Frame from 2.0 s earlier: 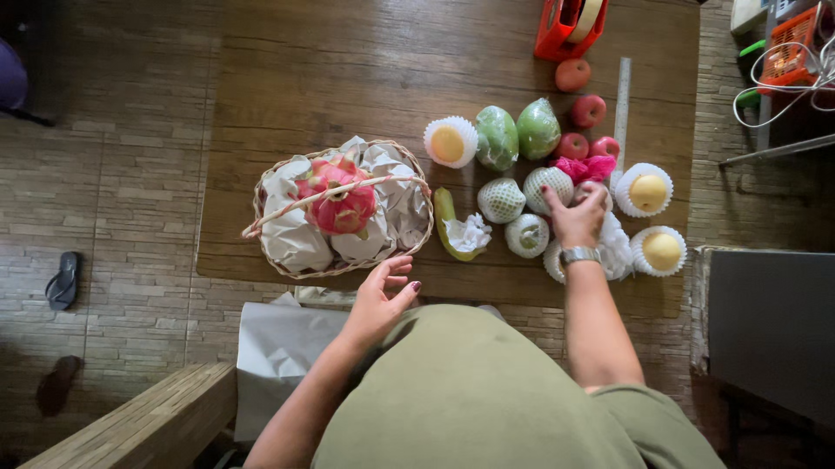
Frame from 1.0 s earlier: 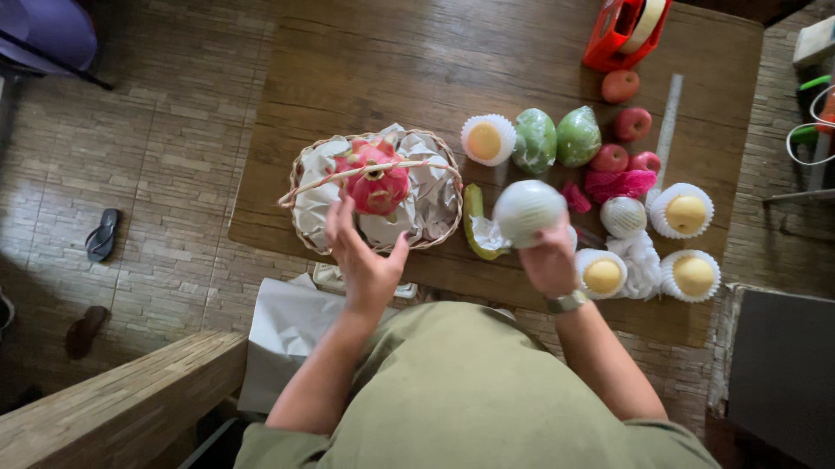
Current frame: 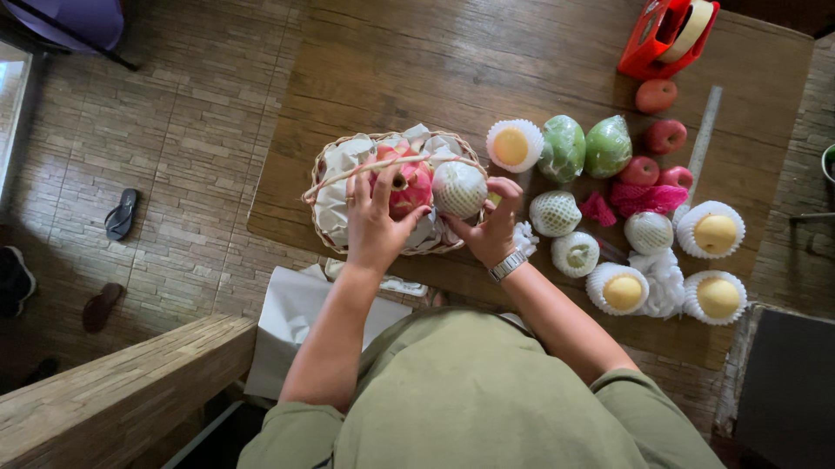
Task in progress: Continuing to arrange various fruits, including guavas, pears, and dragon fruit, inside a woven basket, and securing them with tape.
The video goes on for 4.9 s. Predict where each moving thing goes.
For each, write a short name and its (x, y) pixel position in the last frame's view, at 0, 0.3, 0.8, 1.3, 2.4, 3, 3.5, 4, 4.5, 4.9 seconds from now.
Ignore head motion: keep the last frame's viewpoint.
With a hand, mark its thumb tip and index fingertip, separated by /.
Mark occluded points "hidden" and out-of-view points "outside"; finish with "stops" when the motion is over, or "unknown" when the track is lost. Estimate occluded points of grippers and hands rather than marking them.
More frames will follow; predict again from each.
plastic-wrapped green mango: (561, 149) (561, 149) (561, 149) (561, 149) (557, 195) (358, 248) (341, 214) (343, 206) stops
left hand: (427, 211)/(397, 165) (430, 214)/(402, 167) (430, 211)/(405, 167) (429, 221)/(404, 173) (451, 272)/(428, 232) (400, 273)/(328, 227) (368, 229)/(293, 203) (371, 225)/(298, 197) (363, 225)/(307, 199) (355, 227)/(328, 171)
right hand: (445, 217)/(490, 185) (453, 205)/(490, 181) (447, 205)/(472, 149) (479, 195)/(513, 153) (610, 206)/(577, 192) (418, 303)/(403, 250) (422, 313)/(407, 275) (414, 239)/(414, 202) (402, 200)/(379, 156) (411, 195)/(374, 131)

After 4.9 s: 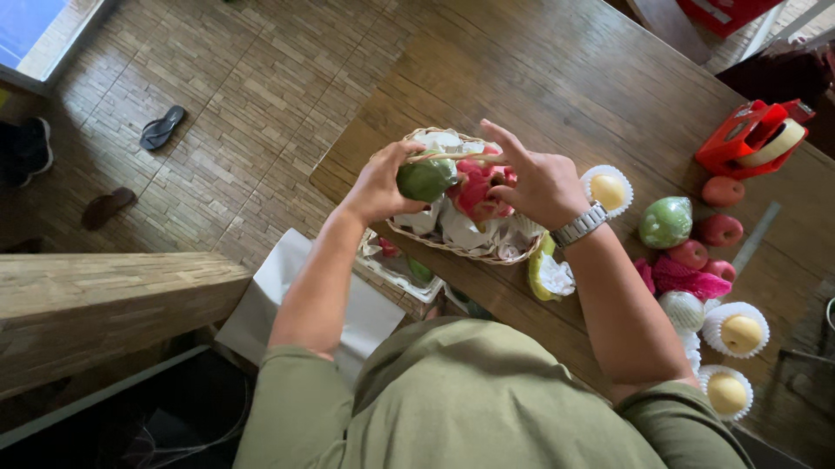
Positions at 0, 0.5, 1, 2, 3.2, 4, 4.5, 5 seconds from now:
plastic-wrapped green mango: (665, 221) (665, 221) (665, 221) (665, 221) (666, 214) (525, 244) (546, 257) (576, 262)
pink dragon fruit: (481, 188) (481, 189) (483, 190) (490, 174) (485, 187) (495, 181) (503, 183) (503, 183)
left hand: (427, 209)/(425, 148) (427, 211)/(422, 146) (433, 206)/(426, 135) (500, 224)/(519, 197) (462, 268)/(477, 249) (469, 232)/(514, 198) (504, 279)/(517, 232) (516, 268)/(503, 217)
right hand: (495, 196)/(489, 126) (494, 197)/(484, 128) (495, 200)/(514, 117) (527, 229)/(536, 205) (632, 223)/(681, 210) (484, 268)/(527, 252) (488, 285)/(526, 274) (564, 285)/(536, 242)

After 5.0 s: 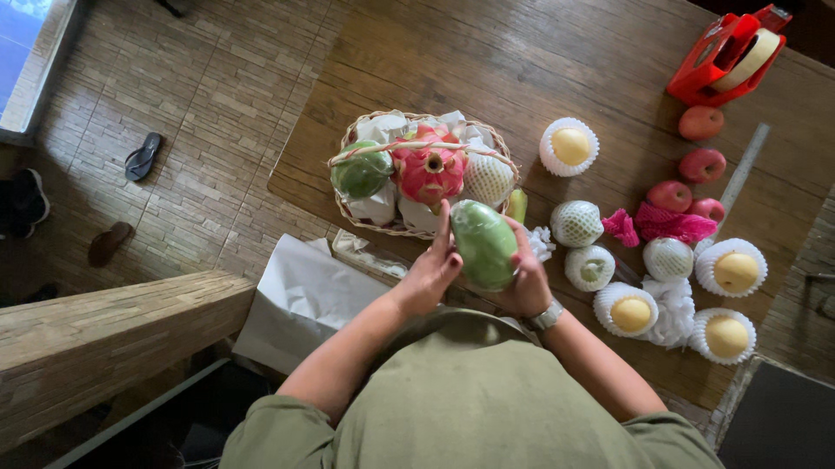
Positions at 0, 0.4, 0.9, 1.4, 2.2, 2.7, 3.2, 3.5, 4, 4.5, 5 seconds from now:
plastic-wrapped green mango: (483, 244) (474, 245) (471, 231) (469, 226) (496, 186) stops
paper-lined woven basket: (424, 175) (424, 175) (424, 175) (424, 175) (424, 175) (423, 175) (445, 158) (449, 146) stops
left hand: (461, 250)/(449, 198) (471, 287)/(440, 214) (456, 263)/(449, 219) (451, 261)/(442, 213) (389, 237)/(348, 220) (358, 215)/(329, 194) (388, 203)/(354, 177) (392, 194)/(359, 171) (403, 236)/(376, 220) (470, 275)/(472, 261) (546, 329)/(563, 285)
right hand: (519, 259)/(493, 216) (482, 262)/(489, 214) (454, 253)/(490, 206) (454, 250)/(489, 210) (503, 264)/(548, 234) (478, 275)/(482, 230) (496, 246)/(494, 214) (503, 234)/(505, 199) (603, 296)/(668, 270) (597, 312)/(651, 301) (605, 325)/(660, 336)

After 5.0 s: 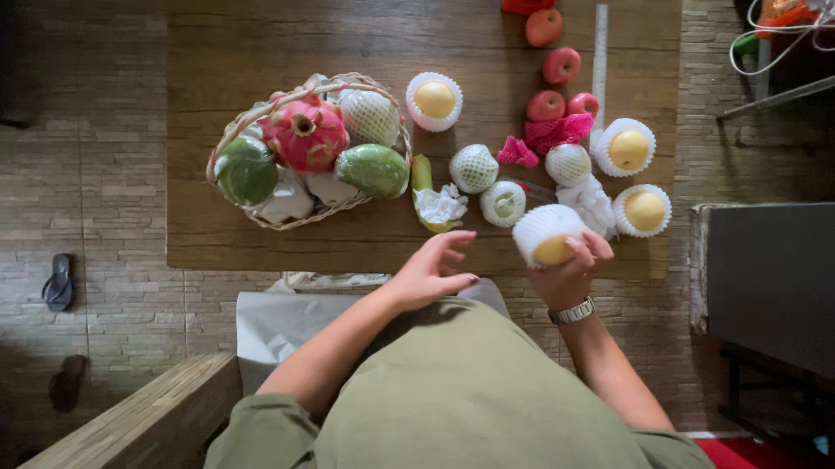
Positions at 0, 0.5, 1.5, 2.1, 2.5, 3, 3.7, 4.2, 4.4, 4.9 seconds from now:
yellow pear in white foam net: (551, 238) (409, 244) (307, 214) (323, 209) stops
guava in white foam net: (568, 164) (568, 164) (568, 164) (568, 164) (568, 164) (565, 166) (552, 175) (386, 256) (327, 263) (329, 271)
left hand: (473, 283)/(473, 235) (382, 242)/(387, 218) (331, 235)/(283, 199) (343, 230)/(302, 194) (343, 232)/(287, 196) (344, 235)/(291, 201) (337, 240)/(278, 213) (417, 296)/(373, 251) (341, 278)/(302, 243) (293, 276)/(319, 271)
right hand: (529, 254)/(572, 243) (420, 282)/(437, 210) (329, 217)/(301, 203) (332, 227)/(335, 206) (483, 200)/(516, 166) (543, 189)/(587, 158) (534, 187)/(573, 165) (387, 286)/(411, 249) (346, 289)/(342, 241) (344, 287)/(326, 238)

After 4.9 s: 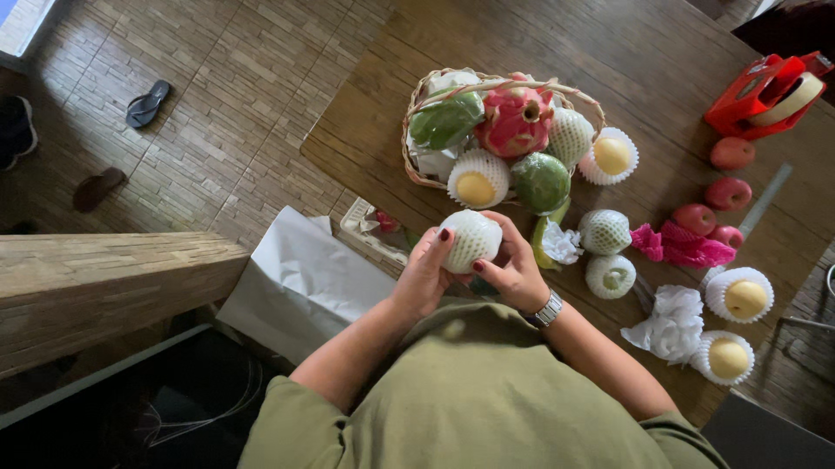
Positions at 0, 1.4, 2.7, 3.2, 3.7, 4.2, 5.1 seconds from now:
guava in white foam net: (470, 241) (429, 172) (436, 176) stops
left hand: (446, 228)/(458, 236) (444, 193)/(406, 157) (447, 195)/(419, 165) (445, 198)/(417, 165) (448, 191)/(421, 159) (452, 197)/(420, 159) (455, 204)/(413, 158)
right hand: (480, 263)/(482, 213) (473, 202)/(467, 189) (477, 206)/(479, 189) (463, 142)/(448, 101) (457, 136)/(449, 99) (458, 150)/(453, 100) (488, 238)/(486, 216)

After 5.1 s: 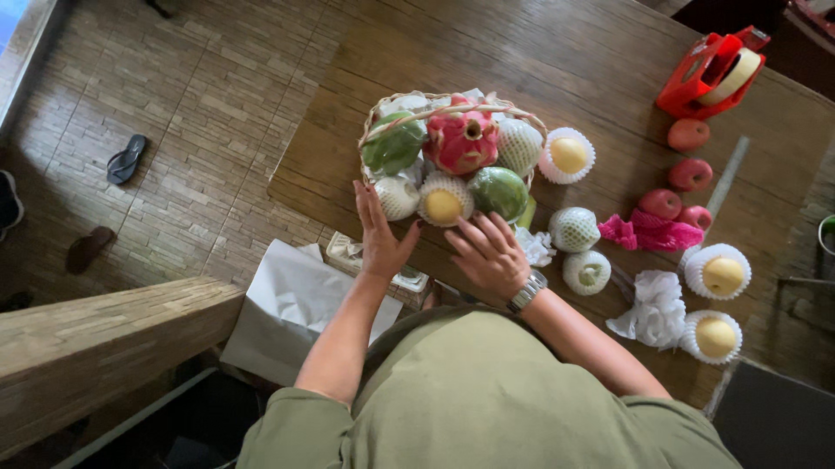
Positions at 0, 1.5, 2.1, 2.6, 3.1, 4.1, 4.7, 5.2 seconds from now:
red tape dispenser: (711, 74) (711, 74) (713, 68) (718, 75) (810, 192) (574, 304) (579, 257) (587, 260)
yellow-green banana: (524, 216) (524, 216) (524, 216) (531, 219) (551, 193) (552, 165) stops
small crumpled white paper: (534, 246) (534, 246) (534, 246) (537, 242) (570, 224) (579, 197) stops
guava in white foam net: (573, 229) (573, 229) (573, 229) (578, 231) (600, 199) (600, 171) stops
guava in white foam net: (586, 272) (586, 272) (586, 272) (592, 275) (627, 238) (628, 211) stops
left hand: (420, 223)/(370, 186) (545, 324)/(561, 306) (499, 341)/(494, 313) (582, 307)/(561, 238) (623, 266)/(603, 204) (523, 285)/(535, 263) (516, 290)/(525, 270) (557, 295)/(561, 285)
right hand: (454, 254)/(447, 234) (765, 315)/(824, 319) (670, 80)/(769, 77) (721, 85)/(783, 76) (828, 241)/outside (587, 345)/(616, 286) (622, 242)/(601, 221) (605, 297)/(593, 288)

